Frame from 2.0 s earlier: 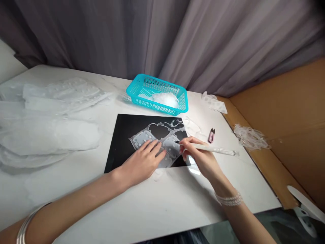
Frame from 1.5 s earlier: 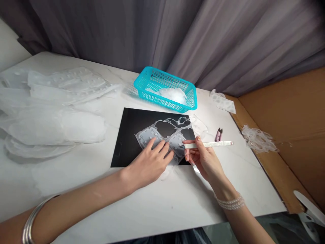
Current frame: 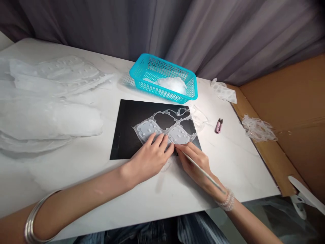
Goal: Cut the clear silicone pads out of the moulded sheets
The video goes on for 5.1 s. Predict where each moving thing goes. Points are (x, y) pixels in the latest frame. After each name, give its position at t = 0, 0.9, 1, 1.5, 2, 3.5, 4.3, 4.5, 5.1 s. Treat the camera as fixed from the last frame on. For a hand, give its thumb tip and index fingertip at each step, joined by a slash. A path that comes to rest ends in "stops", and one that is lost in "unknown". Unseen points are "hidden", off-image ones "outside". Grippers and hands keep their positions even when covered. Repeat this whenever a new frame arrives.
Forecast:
white craft knife: (202, 171) (221, 150) (266, 139) (279, 162) (212, 148) (199, 157) (209, 115) (204, 119) (230, 115)
partly cut silicone sheet: (168, 130) (166, 130) (168, 131) (168, 129) (168, 129) (168, 129) (175, 132) (175, 133) (172, 132)
clear silicone pad: (179, 134) (187, 132) (213, 129) (188, 145) (183, 143) (169, 131) hidden hidden hidden
clear silicone pad: (148, 129) (148, 129) (148, 129) (148, 129) (148, 129) hidden (160, 130) (158, 130) (154, 123)
clear silicone pad: hidden hidden hidden hidden hidden (174, 149) (169, 148) (171, 148) (171, 140)
left hand: (166, 153)/(172, 143) (161, 153)/(173, 142) (161, 153)/(173, 142) (188, 121)/(194, 136) (194, 141)/(194, 137) (163, 114)/(175, 120) (156, 123)/(159, 119) (153, 121)/(154, 123) (155, 146)/(158, 135)
right hand: (180, 149)/(172, 147) (200, 134)/(196, 130) (228, 127)/(224, 126) (232, 141)/(218, 136) (189, 132)/(203, 137) (183, 140)/(186, 149) (204, 115)/(209, 115) (201, 116)/(205, 116) (219, 102)/(203, 106)

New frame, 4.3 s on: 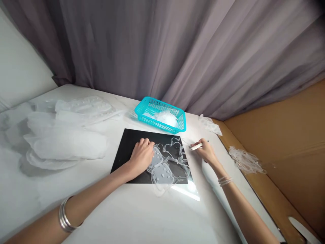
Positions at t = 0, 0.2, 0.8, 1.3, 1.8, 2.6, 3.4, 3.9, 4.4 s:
white craft knife: (199, 146) (195, 149) (210, 147) (169, 157) (162, 166) (158, 180) (208, 147) (181, 149) (181, 153)
partly cut silicone sheet: (169, 160) (169, 161) (166, 159) (164, 155) (164, 154) (164, 154) (166, 159) (172, 162) (166, 152)
clear silicone pad: (155, 157) (154, 157) (151, 150) (151, 150) (151, 150) (151, 150) (179, 142) (157, 158) (142, 143)
clear silicone pad: (162, 174) (163, 174) (162, 163) stops
left hand: (153, 150)/(156, 147) (151, 149)/(152, 150) (150, 171)/(154, 161) (146, 173)/(150, 162) (142, 173)/(145, 161) (143, 171)/(145, 160) (149, 164)/(149, 162) (163, 151)/(162, 155) (145, 137)/(146, 138)
right hand: (194, 145)/(199, 146) (192, 147)/(195, 147) (200, 136)/(190, 138) (151, 154)/(151, 157) (149, 160)/(149, 165) (148, 163)/(144, 161) (193, 142)/(189, 140) (167, 139)/(173, 147) (172, 142)/(181, 149)

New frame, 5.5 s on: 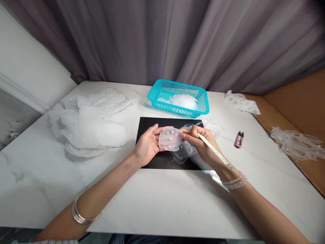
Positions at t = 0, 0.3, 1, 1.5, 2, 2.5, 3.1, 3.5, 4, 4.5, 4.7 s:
white craft knife: (213, 149) (214, 102) (215, 140) (205, 125) hidden (208, 140) (195, 153) (186, 155) (186, 171) (186, 169) (181, 172)
partly cut silicone sheet: (187, 144) (187, 144) (189, 144) (198, 133) (265, 144) (195, 159) (179, 151) (175, 151) (175, 155) stops
clear silicone pad: (170, 138) (187, 96) hidden hidden hidden hidden hidden hidden hidden hidden hidden
clear silicone pad: (183, 152) (183, 152) (183, 150) (185, 128) (227, 140) (178, 145) (170, 142) stops
left hand: (159, 125)/(173, 128) (158, 125)/(166, 125) (171, 142)/(171, 143) (175, 131)/(174, 128) (220, 131)/(216, 131) (172, 138)/(172, 136) (159, 160)/(170, 155) (161, 162)/(167, 155) (161, 162)/(163, 152) stops
right hand: (183, 135)/(197, 141) (198, 95)/(209, 101) (202, 129)/(208, 131) (187, 120)/(198, 121) (304, 127)/outside (206, 128)/(212, 132) (172, 147)/(170, 146) (166, 148)/(163, 149) (168, 153)/(164, 155) (169, 154)/(164, 152) (168, 155)/(162, 151)

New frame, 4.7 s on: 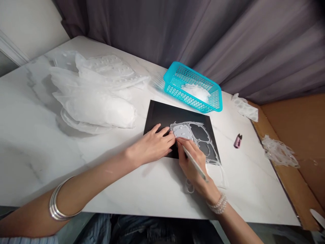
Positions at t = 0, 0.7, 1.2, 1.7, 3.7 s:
white craft knife: (194, 163) (235, 141) (281, 149) (232, 139) (235, 88)
partly cut silicone sheet: (197, 146) (202, 150) (230, 159) (248, 166) (248, 166)
clear silicone pad: (182, 132) (195, 130) (221, 126) (192, 131) (216, 81)
left hand: (171, 147)/(173, 139) (171, 147)/(178, 139) (197, 133)/(192, 140) (203, 133)/(201, 132) (182, 111)/(191, 115)
right hand: (181, 144)/(175, 140) (215, 132)/(209, 126) (249, 134)/(238, 125) (214, 126)/(222, 135) (231, 82)/(237, 91)

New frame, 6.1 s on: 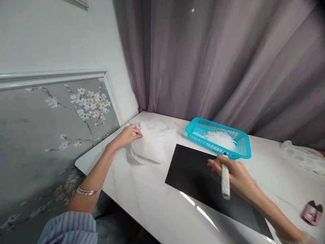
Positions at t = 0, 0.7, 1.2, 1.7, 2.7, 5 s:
white craft knife: (225, 178) (163, 145) (137, 99) outside hidden (316, 187)
full moulded silicone sheet: (148, 146) (136, 149) (123, 136) (186, 127) (239, 201) (240, 208)
left hand: (143, 135)/(143, 137) (134, 132)/(136, 131) unknown
right hand: (210, 162)/(219, 171) (150, 145)/(160, 146) (123, 97)/(132, 98) (244, 34)/(287, 28) outside outside/(322, 185)

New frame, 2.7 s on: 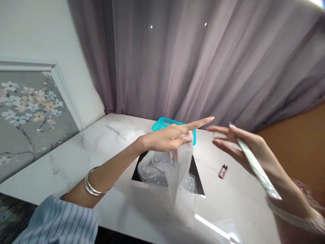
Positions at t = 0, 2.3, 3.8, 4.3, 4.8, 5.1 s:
white craft knife: (255, 165) (220, 155) (157, 168) (208, 173) (209, 159) (194, 158)
full moulded silicone sheet: (170, 169) (188, 182) (187, 164) (167, 166) (167, 167) (159, 179)
left hand: (194, 141)/(211, 118) (117, 132)/(118, 133) unknown
right hand: (206, 141)/(208, 130) (225, 154)/(223, 153) (162, 154)/(161, 151) (211, 176)/(209, 172) (197, 151)/(191, 154) (180, 153)/(178, 154)

